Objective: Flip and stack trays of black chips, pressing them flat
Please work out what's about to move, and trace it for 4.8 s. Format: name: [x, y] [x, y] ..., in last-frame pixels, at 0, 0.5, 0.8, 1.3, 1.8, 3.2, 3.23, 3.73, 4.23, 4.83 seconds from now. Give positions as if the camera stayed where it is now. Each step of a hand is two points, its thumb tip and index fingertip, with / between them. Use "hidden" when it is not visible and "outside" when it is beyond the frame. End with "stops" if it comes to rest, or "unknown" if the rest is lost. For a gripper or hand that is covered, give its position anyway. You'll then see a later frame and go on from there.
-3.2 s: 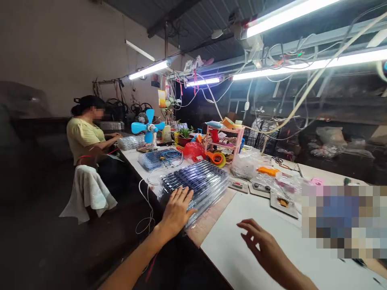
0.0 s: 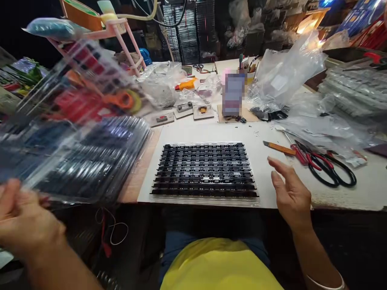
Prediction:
clear tray of black chips: [204, 170] [204, 170] [204, 171] [204, 171] [206, 172] [213, 196] [213, 196] [214, 201] [208, 185] [207, 183]
clear plastic tray lid: [133, 161] [93, 155] stops
right hand: [274, 175]/[269, 160] [213, 204]/[210, 186] [208, 205]/[207, 186] [243, 184]/[239, 170] [268, 179]/[264, 169] [287, 209]/[278, 196] [290, 210]/[281, 197] [285, 193]/[267, 185] [266, 182]/[269, 168] [260, 174]/[255, 168]

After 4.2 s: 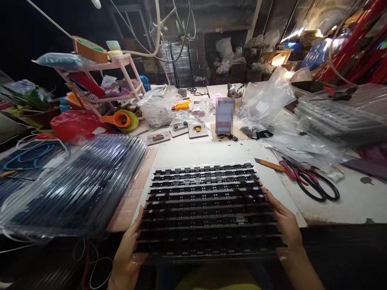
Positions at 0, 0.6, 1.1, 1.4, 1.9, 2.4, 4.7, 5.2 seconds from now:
clear tray of black chips: [207, 206] [205, 204] [208, 202] [202, 201] [199, 200] [204, 199] [194, 188] [184, 189]
left hand: [143, 215]/[153, 200] [145, 208]/[150, 193] [150, 211]/[153, 191] [151, 208]/[150, 193] [148, 213]/[145, 194] [154, 207]/[153, 190] [153, 214]/[154, 199] [152, 214]/[154, 203]
right hand: [262, 201]/[263, 186] [256, 191]/[251, 186] [256, 196]/[252, 189] [251, 192]/[245, 183] [250, 188]/[244, 178] [252, 189]/[244, 183] unknown

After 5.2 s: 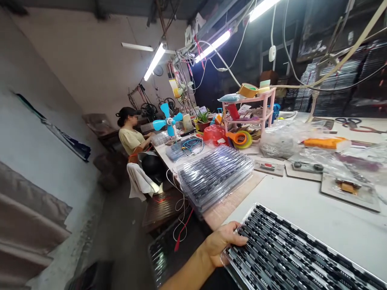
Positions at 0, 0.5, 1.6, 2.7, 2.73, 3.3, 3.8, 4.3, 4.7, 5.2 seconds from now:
clear tray of black chips: [299, 258] outside outside outside outside outside outside outside outside outside
left hand: [247, 243]/[249, 231] [248, 242]/[252, 221] [247, 243]/[250, 220] [243, 237]/[241, 216] [243, 237]/[241, 216] [248, 242]/[249, 219] [247, 239]/[248, 217] [244, 239]/[247, 219] stops

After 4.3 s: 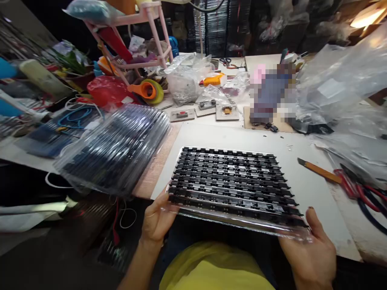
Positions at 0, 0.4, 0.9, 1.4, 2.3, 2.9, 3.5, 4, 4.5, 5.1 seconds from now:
clear tray of black chips: [230, 184] [230, 185] [226, 181] [226, 178] [229, 177] [231, 181] [233, 182] [229, 180] [227, 176] [225, 173]
left hand: [170, 191]/[171, 173] [173, 196]/[172, 174] [172, 193]/[172, 173] [175, 188]/[174, 171] [180, 188]/[179, 173] [179, 191]/[179, 175] [174, 189]/[178, 175] [167, 187]/[173, 178] [166, 187]/[173, 181] [163, 185]/[171, 172]
right hand: [305, 209]/[293, 194] [298, 210]/[288, 196] [293, 205]/[285, 191] [293, 202]/[289, 192] [301, 201]/[287, 191] [303, 201]/[291, 190] [308, 205]/[294, 194] [304, 206]/[295, 192] [300, 205]/[291, 192] [303, 207]/[289, 195]

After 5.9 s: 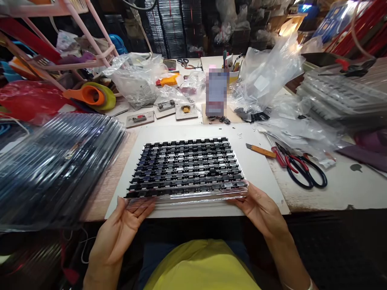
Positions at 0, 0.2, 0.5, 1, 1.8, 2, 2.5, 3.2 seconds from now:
left hand: [127, 199]/[139, 190] [127, 200]/[137, 187] [127, 200]/[136, 189] [127, 199]/[136, 196] [124, 200]/[133, 197] [123, 200]/[132, 197] [113, 196]/[124, 195] [107, 194]/[122, 191]
right hand: [247, 184]/[234, 176] [249, 183]/[236, 182] [251, 183]/[237, 182] [251, 184]/[239, 184] [252, 184]/[242, 182] [251, 184]/[241, 180] [258, 184]/[240, 188] [256, 189]/[242, 188]

